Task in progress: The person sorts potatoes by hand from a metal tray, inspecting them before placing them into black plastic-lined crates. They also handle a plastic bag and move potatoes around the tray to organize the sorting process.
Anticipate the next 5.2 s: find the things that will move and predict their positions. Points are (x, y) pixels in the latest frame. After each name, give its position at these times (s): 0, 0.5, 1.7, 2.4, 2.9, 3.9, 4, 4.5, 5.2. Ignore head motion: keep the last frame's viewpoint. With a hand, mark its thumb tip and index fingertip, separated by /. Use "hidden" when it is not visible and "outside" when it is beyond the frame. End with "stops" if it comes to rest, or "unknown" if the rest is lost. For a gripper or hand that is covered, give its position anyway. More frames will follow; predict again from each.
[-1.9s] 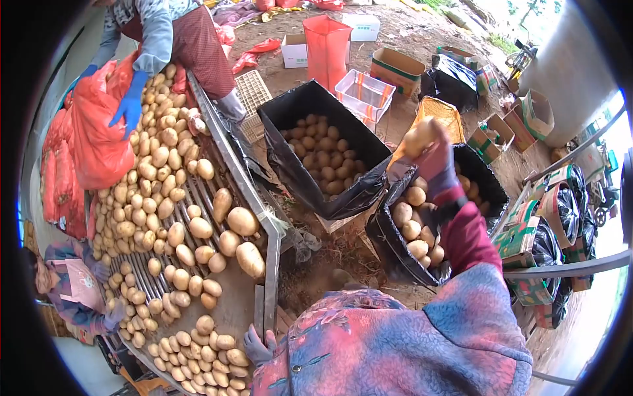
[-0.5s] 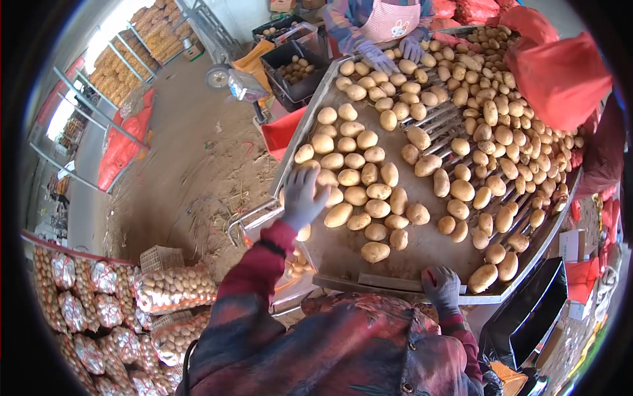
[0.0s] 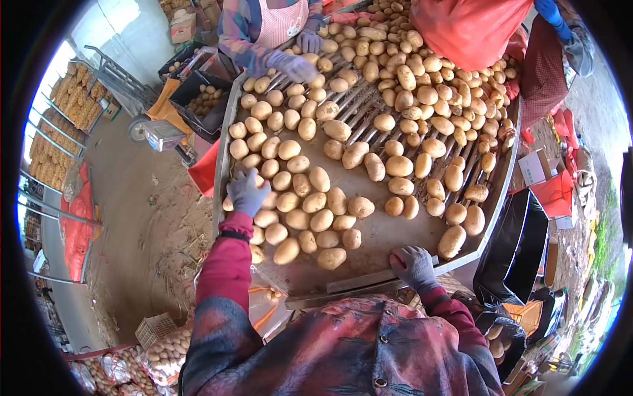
handful of large potatoes: hidden (266, 222) (302, 227) (303, 208) (309, 212) (307, 214) (307, 213) (293, 217) (378, 251)
pair of large potatoes: hidden hidden hidden hidden hidden hidden hidden (355, 101) (423, 266)
left hand: (269, 184)/(257, 173) (256, 211)/(265, 209) (292, 218)/(306, 209) (265, 202)/(298, 184) (273, 201)/(305, 190) (270, 205)/(306, 195) (269, 206)/(307, 195) (260, 210)/(288, 198) (384, 252)/(392, 231)
right hand: (393, 258)/(397, 258) (398, 181)/(404, 161) (321, 147)/(321, 131) (334, 168)/(328, 143) (390, 117)/(393, 103) (373, 93)/(371, 82) (359, 97)/(353, 81) (350, 104)/(348, 87) (430, 260)/(413, 240)

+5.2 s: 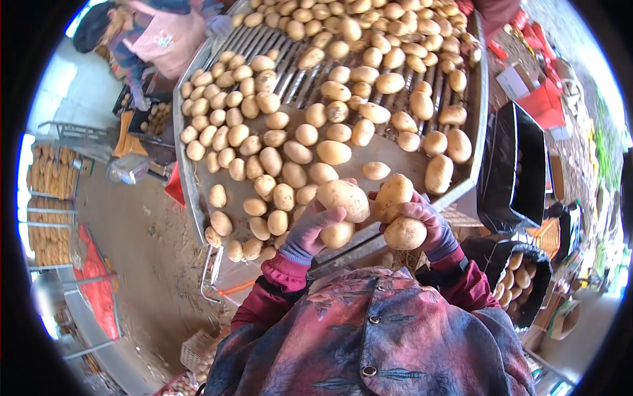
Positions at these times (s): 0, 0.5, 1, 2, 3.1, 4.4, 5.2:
handful of large potatoes: (340, 210) (470, 264) (542, 298) hidden hidden hidden hidden
pair of large potatoes: (400, 213) (499, 290) (536, 319) hidden hidden hidden hidden
small yellow potato: hidden hidden hidden hidden (189, 160) (172, 152) hidden
left hand: (342, 210)/(353, 183) (482, 248)/(477, 247) (548, 296)/(545, 294) (458, 249)/(455, 242) (263, 249)/(253, 247) (179, 153)/(167, 146) (256, 158)/(240, 141)
right hand: (406, 205)/(383, 185) (499, 281)/(489, 259) (528, 323)/(528, 317) (565, 268)/(562, 258) (388, 204)/(388, 191) stops

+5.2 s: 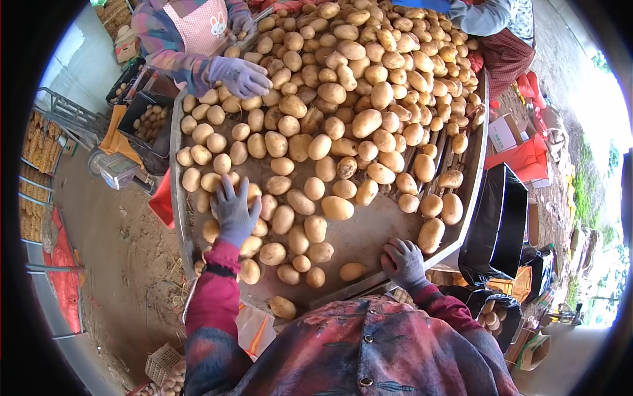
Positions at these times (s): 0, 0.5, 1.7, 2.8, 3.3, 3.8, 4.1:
handful of large potatoes: hidden hidden hidden (299, 262) (289, 250) (286, 262) (283, 260)
left hand: (258, 200)/(244, 178) (300, 278)/(283, 256) (317, 270)/(300, 249) (276, 247)/(306, 233) (251, 240)/(282, 214) (248, 251)/(278, 236) (248, 244)/(279, 230)
right hand: (385, 259)/(386, 249) (383, 169)/(400, 148) (408, 172)/(409, 154) (362, 143)/(350, 116) (342, 158)/(341, 127) (364, 149)/(358, 128) (331, 153)/(327, 135)

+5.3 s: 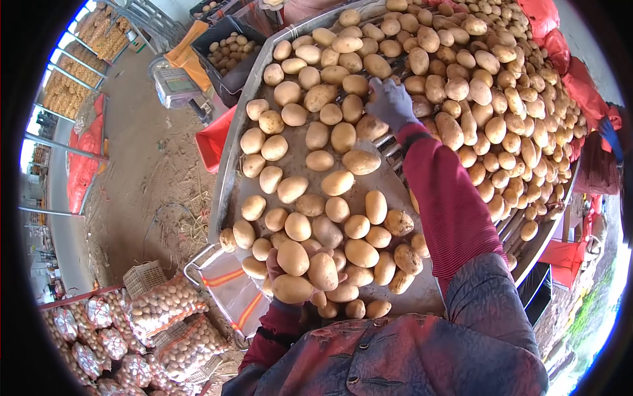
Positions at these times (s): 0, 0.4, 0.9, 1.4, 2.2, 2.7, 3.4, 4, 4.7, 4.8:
handful of large potatoes: (302, 272) (309, 281) (364, 311) (401, 352) outside outside hidden hidden hidden hidden
large oval potato: (372, 127) (369, 164) (405, 300) hidden hidden hidden hidden hidden hidden hidden
left hand: (268, 251)/(313, 238) (276, 257)/(329, 246) (360, 293)/(407, 307) (429, 353)/(437, 356) outside (427, 390)/(421, 386) (362, 333)/(362, 307) (306, 312)/(300, 301) (309, 304)/(298, 289) (294, 295)/(283, 283)
right hand: (369, 107)/(371, 87) (365, 185)/(364, 155) (394, 341)/(409, 294) (399, 384)/(436, 350) outside outside (461, 372)/(463, 368) (414, 313)/(417, 315) stops

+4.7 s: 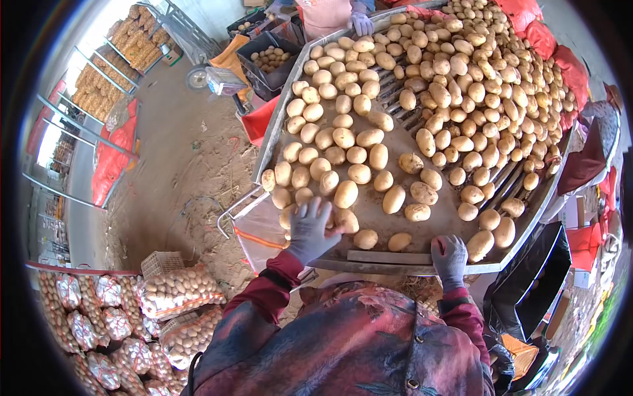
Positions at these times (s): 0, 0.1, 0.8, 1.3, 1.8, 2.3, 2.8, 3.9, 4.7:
oblong potato: hidden hidden hidden (361, 195) (366, 219) (368, 220) (256, 117) (347, 220) (378, 231)
small yellow potato: hidden hidden hidden hidden (471, 160) (406, 171) (254, 100) hidden hidden
left hand: (337, 227)/(329, 207) (324, 216)/(316, 201) (376, 171)/(373, 154) (361, 191)/(364, 177) (363, 191)/(375, 200) (378, 196)/(385, 180) (248, 102)/(257, 101) (343, 190)/(357, 195) (392, 215)/(389, 210)
right hand: (435, 242)/(438, 244) (436, 241)/(438, 243) (431, 240)/(452, 216) (393, 185)/(394, 165) (470, 166)/(473, 152) (406, 172)/(410, 161) (467, 191)/(479, 167) (428, 160)/(428, 155) (449, 152)/(449, 146)

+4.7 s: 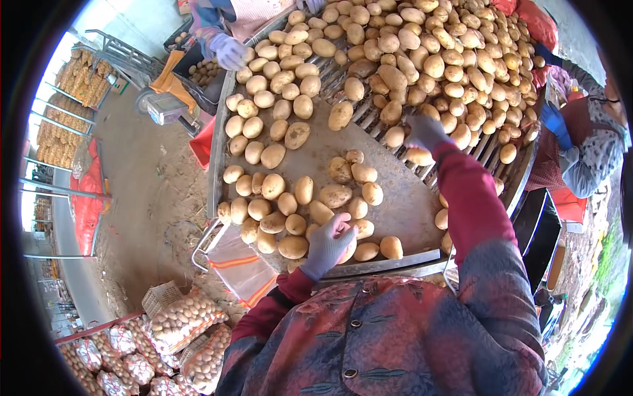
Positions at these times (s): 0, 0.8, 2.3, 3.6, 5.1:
handful of small potatoes: hidden hidden (436, 200) (436, 278) (394, 250)
handful of small potatoes: hidden (428, 230) (441, 230) (459, 288) (421, 255)
left hand: (355, 229)/(351, 222) (375, 130)/(373, 132) (440, 214)/(434, 194) (447, 259)/(452, 257) (400, 220)/(412, 219)
right hand: (411, 141)/(409, 134) (423, 235)/(432, 217) (430, 237)/(443, 219) (484, 275)/(462, 268) (443, 243)/(425, 233)

